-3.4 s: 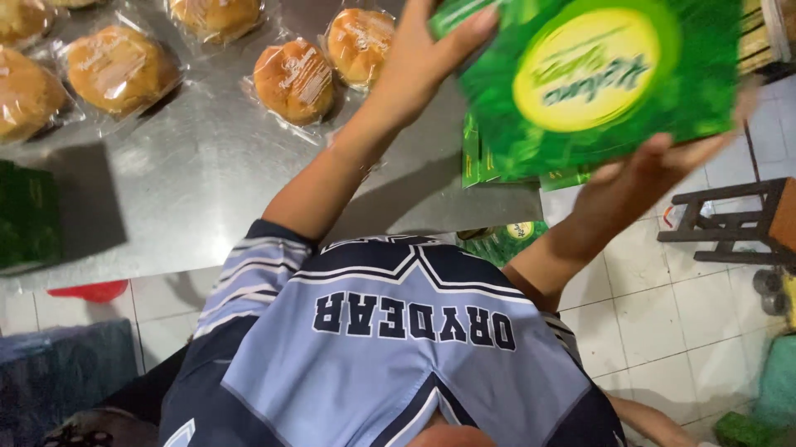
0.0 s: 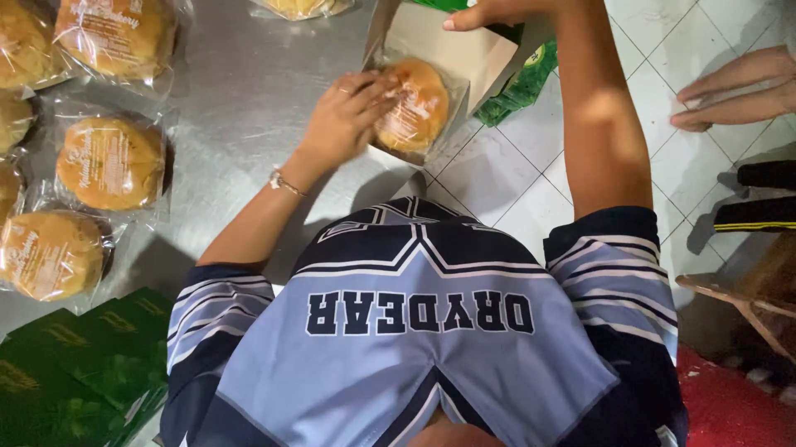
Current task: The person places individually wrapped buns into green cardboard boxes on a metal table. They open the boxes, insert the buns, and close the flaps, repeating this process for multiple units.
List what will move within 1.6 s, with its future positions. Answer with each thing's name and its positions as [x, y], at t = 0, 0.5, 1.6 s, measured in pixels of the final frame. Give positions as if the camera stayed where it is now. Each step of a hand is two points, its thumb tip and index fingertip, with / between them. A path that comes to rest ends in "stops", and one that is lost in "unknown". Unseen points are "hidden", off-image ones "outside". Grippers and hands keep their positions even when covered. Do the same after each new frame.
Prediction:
green cardboard bakery box: [438, 72] [388, 103] [406, 103]
left hand: [378, 122]/[397, 103] [357, 154]/[364, 154] [373, 114]/[362, 75]
right hand: [454, 30]/[487, 12] [392, 139]/[391, 53] outside

